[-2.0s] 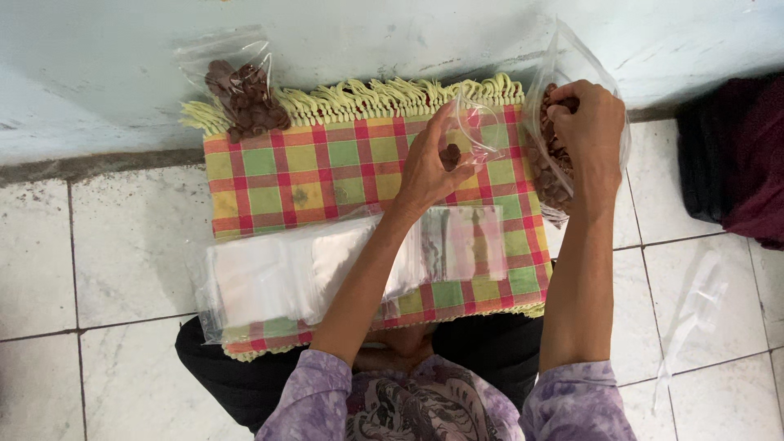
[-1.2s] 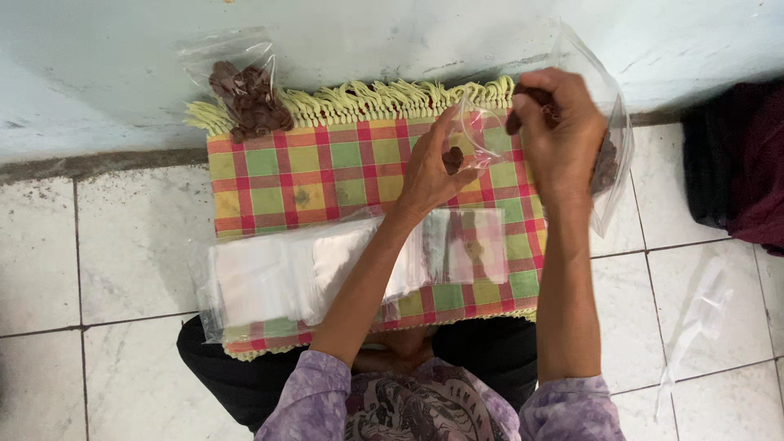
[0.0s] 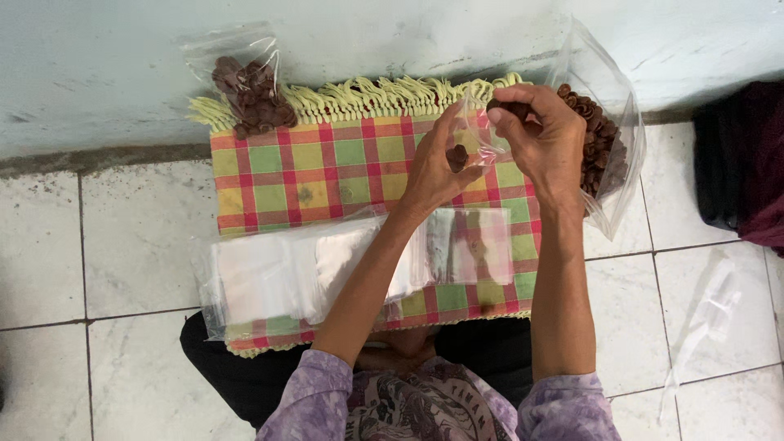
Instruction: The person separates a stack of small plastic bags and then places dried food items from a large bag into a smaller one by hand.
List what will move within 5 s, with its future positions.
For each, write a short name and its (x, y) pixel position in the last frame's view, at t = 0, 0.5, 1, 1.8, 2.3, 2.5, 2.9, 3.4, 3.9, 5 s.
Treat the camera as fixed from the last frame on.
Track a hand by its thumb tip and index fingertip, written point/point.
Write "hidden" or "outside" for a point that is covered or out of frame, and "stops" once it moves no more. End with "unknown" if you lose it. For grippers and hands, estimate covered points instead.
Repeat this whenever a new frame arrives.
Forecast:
small clear zip bag: (473, 137) (470, 138) (470, 139) (472, 128) (477, 133) (477, 130) (487, 129) (478, 149) (484, 132) (486, 139)
handful of brown dried flakes: (508, 110) (491, 128) hidden hidden hidden hidden hidden hidden hidden hidden
left hand: (489, 163)/(460, 102) (491, 170)/(461, 103) (485, 170)/(459, 101) (437, 125)/(444, 123) (450, 140)/(463, 131) (449, 140)/(464, 132) (480, 161)/(434, 91) (502, 188)/(475, 108) (485, 167)/(461, 117) (492, 176)/(461, 118)
right hand: (493, 111)/(497, 96) (492, 127)/(478, 117) (493, 119)/(487, 104) (485, 131)/(491, 119) (505, 105)/(498, 109) (512, 103)/(504, 107) (516, 104)/(518, 102) (490, 128)/(496, 127) (585, 65)/(576, 58) (536, 132)/(556, 103)

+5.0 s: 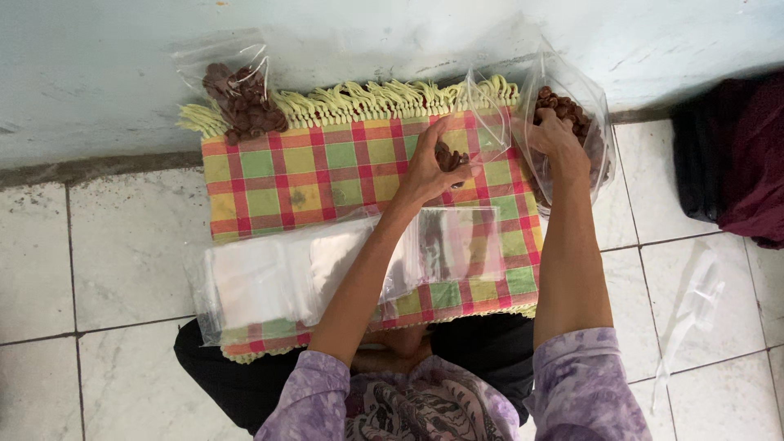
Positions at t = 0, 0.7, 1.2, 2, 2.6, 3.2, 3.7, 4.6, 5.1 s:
handful of brown dried flakes: hidden hidden hidden (547, 115) (555, 109) (563, 102) (555, 103) (529, 110) (526, 112)
left hand: (481, 174)/(449, 118) (478, 175)/(451, 123) (471, 173)/(450, 125) (477, 170)/(453, 123) (477, 165)/(453, 108) (474, 165)/(447, 108) (474, 159)/(460, 120) (477, 166)/(460, 115) (478, 170)/(463, 121)
right hand: (522, 131)/(540, 102) (535, 116)/(548, 108) (532, 116)/(538, 110) (543, 96)/(543, 90) (544, 106)/(541, 90) (554, 97)/(553, 82) (556, 111)/(549, 88) (519, 94)/(511, 88) (511, 98)/(502, 96)

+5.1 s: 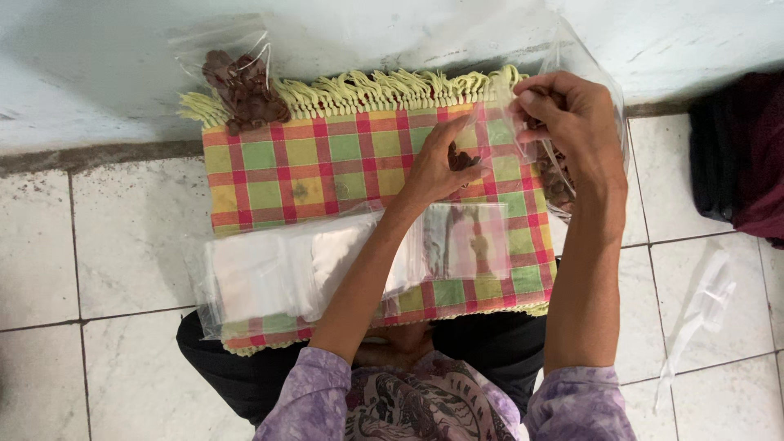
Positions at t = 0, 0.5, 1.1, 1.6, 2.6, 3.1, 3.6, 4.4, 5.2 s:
small clear zip bag: (481, 138) (475, 136) (474, 137) (470, 136) stops
handful of brown dried flakes: (539, 109) (518, 113) (526, 108) (520, 103) (509, 92) (507, 97) (506, 115) hidden hidden
left hand: (486, 168)/(472, 117) (486, 168)/(468, 110) (480, 167)/(468, 108) (480, 162)/(463, 106) (481, 153)/(458, 102) stops
right hand: (523, 94)/(514, 91) (500, 99)/(492, 101) (503, 107)/(498, 114) (510, 113)/(493, 107) (512, 70)/(501, 55) (516, 84)/(499, 68) (529, 101)/(480, 93) (544, 89)/(478, 85) (571, 125)/(559, 129)

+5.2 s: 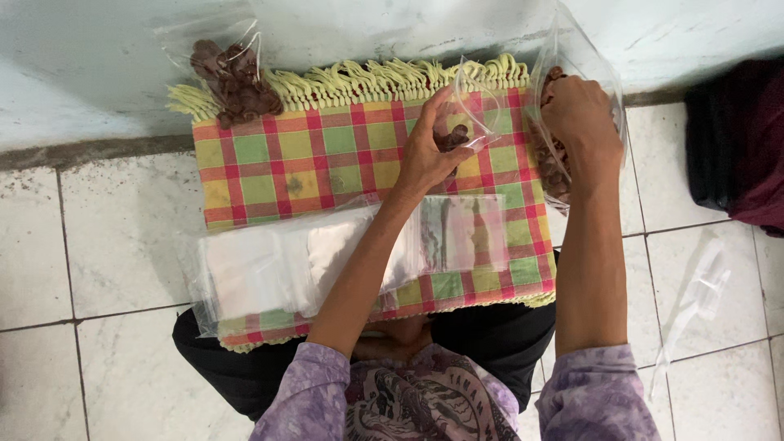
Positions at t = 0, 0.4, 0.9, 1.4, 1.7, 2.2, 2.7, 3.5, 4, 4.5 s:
handful of brown dried flakes: hidden hidden hidden hidden hidden hidden (556, 97) (544, 104) (515, 99) hidden
right hand: (569, 114)/(557, 118) (565, 117)/(562, 85) (544, 96)/(558, 105) (543, 126)/(548, 110) (560, 124)/(553, 102) (558, 112)/(539, 101) (554, 106)/(552, 84) (530, 104)/(517, 88) (503, 106)/(489, 92) (504, 86)/(487, 77)

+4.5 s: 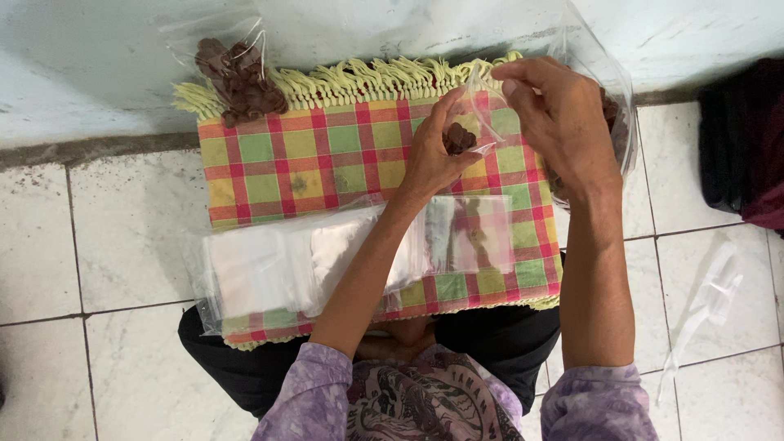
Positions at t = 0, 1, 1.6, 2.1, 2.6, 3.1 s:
small clear zip bag: (472, 124) (468, 116) (467, 109) (469, 106) (462, 103) (463, 102)
left hand: (477, 152)/(463, 91) (435, 102)/(450, 102) (453, 128)/(457, 109) (437, 115)/(446, 103) (440, 121)/(438, 102) (438, 120)/(438, 103)
right hand: (512, 86)/(494, 77) (507, 109)/(507, 127) (521, 85)/(522, 100) (532, 88)/(529, 86) (562, 67)/(552, 58) (571, 105)/(561, 105)

